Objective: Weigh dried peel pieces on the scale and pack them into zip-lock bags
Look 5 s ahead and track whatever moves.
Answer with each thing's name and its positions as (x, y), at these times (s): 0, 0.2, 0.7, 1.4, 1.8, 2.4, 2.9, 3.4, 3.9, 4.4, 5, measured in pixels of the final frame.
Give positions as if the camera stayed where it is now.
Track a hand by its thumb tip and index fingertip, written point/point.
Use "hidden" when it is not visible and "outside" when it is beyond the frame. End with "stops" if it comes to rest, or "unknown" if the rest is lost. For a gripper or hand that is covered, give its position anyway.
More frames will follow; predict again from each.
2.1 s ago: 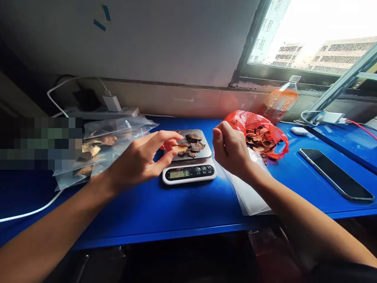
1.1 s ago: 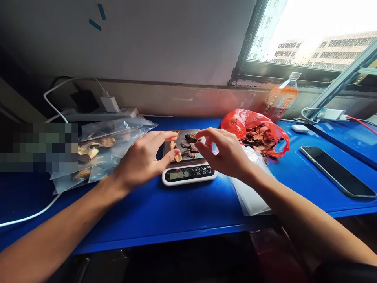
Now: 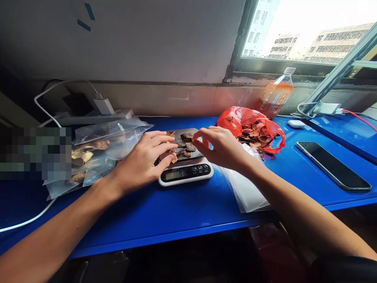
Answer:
dark dried peel piece: hidden hidden hidden hidden hidden hidden (164, 157) (164, 159) (168, 153) (183, 149) (178, 150)
left hand: (175, 156)/(179, 149) (175, 155)/(178, 151) (176, 159)/(179, 152) (172, 156)/(173, 159) (176, 160)/(179, 154) (177, 159)/(183, 149) (171, 158)/(171, 159) (160, 162)/(169, 160) (168, 151)/(173, 148) (176, 155)/(180, 146) (175, 154)/(175, 143)
right hand: (195, 141)/(195, 143) (195, 141)/(195, 142) (195, 143)/(195, 145) (195, 145)/(195, 148) (195, 147)/(195, 150) (194, 147)/(194, 150) (195, 147)/(195, 150) (193, 148)/(194, 150) (180, 158)/(180, 146) (180, 159)/(180, 148) (184, 154)/(179, 157)

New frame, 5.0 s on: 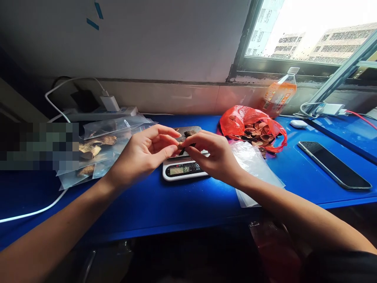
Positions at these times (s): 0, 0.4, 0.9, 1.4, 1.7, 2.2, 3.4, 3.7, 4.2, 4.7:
clear zip-lock bag: (252, 169) (252, 169) (252, 169) (252, 169) (252, 169) (252, 169) (250, 175) (237, 183) (249, 177) (247, 183)
left hand: (180, 149)/(179, 139) (184, 154)/(184, 138) (177, 147)/(177, 136) (179, 148)/(178, 140) (173, 144)/(176, 142) (172, 142)/(178, 143) (168, 143)/(177, 146) (167, 142)/(175, 143) (168, 140)/(171, 139) (173, 143)/(176, 143)
right hand: (188, 149)/(184, 153) (184, 152)/(183, 144) (184, 151)/(184, 144) (186, 148)/(183, 146) (191, 140)/(187, 140) (217, 125)/(211, 127) (233, 140)/(226, 139) (223, 137)/(217, 136) (228, 143)/(221, 148) (227, 141)/(225, 145)

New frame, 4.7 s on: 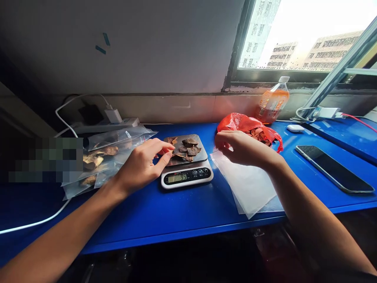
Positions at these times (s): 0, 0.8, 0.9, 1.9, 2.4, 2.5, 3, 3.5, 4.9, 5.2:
handful of dried peel pieces: (186, 149) (191, 151) (192, 153) (165, 129) (126, 132) (130, 133) (142, 138) (141, 138) (155, 133) (156, 134)
left hand: (170, 152)/(173, 152) (200, 158)/(199, 148) (200, 160)/(198, 151) (164, 113)/(167, 125) (127, 113)/(127, 125) (131, 115)/(132, 125) (141, 126)/(142, 131) (140, 127)/(139, 131) (153, 121)/(156, 120) unknown
right hand: (222, 148)/(221, 153) (201, 167)/(199, 133) (200, 166)/(197, 134) (192, 156)/(188, 151) (202, 147)/(199, 149) (205, 147)/(204, 149) (216, 170)/(212, 176) (215, 174)/(209, 179) (165, 146)/(160, 148) (162, 137)/(158, 135)

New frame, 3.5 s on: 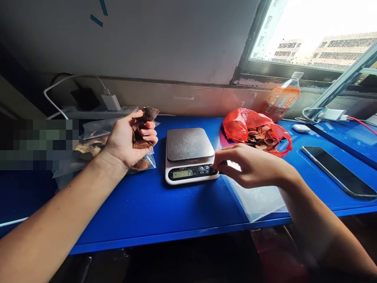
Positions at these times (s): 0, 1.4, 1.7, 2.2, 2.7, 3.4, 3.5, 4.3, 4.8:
handful of dried peel pieces: (144, 127) (160, 123) (162, 124) (172, 118) (186, 143) stops
left hand: (144, 116)/(143, 120) (158, 110)/(163, 109) unknown
right hand: (225, 171)/(218, 176) (175, 138)/(168, 140) (170, 128)/(164, 125) (199, 97)/(187, 106) unknown

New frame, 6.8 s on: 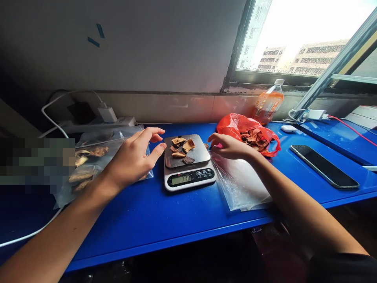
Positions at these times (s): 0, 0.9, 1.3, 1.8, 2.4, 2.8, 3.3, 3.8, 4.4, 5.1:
clear zip-lock bag: (240, 180) (243, 179) (200, 191) (181, 214) (164, 209) (169, 210) (172, 206) (174, 189) (126, 155) (127, 166)
left hand: (165, 144)/(167, 135) (166, 146)/(168, 138) (171, 150)/(176, 141) (180, 163)/(183, 162) (183, 166)/(186, 173) (189, 172)/(191, 174) (182, 168)/(186, 171) (189, 234)/(206, 164) (157, 157)/(135, 103) (162, 160)/(150, 115)
right hand: (215, 152)/(210, 147) (226, 153)/(226, 155) (209, 152)/(210, 148) (191, 169)/(193, 160) (187, 178)/(195, 165) (193, 179)/(200, 163) (197, 175)/(192, 174) (185, 216)/(176, 166) (188, 145)/(175, 132) (190, 146)/(184, 148)

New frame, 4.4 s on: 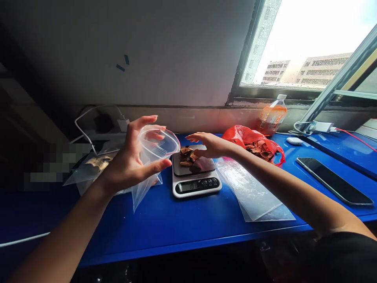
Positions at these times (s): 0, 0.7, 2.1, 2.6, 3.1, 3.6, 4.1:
handful of dried peel pieces: (189, 156) (192, 160) (187, 163) (189, 160) (145, 182) stops
clear zip-lock bag: (151, 163) (151, 170) (147, 169) (150, 170) stops
left hand: (170, 165)/(155, 120) (173, 168)/(166, 129) (170, 154)/(149, 119) (173, 155)/(154, 122) (174, 158)/(156, 123) stops
right hand: (195, 154)/(184, 142) (197, 155)/(192, 157) (191, 172)/(175, 159) (187, 162)/(180, 164) (186, 135)/(180, 134) (184, 157)/(191, 146) (195, 157)/(191, 155)

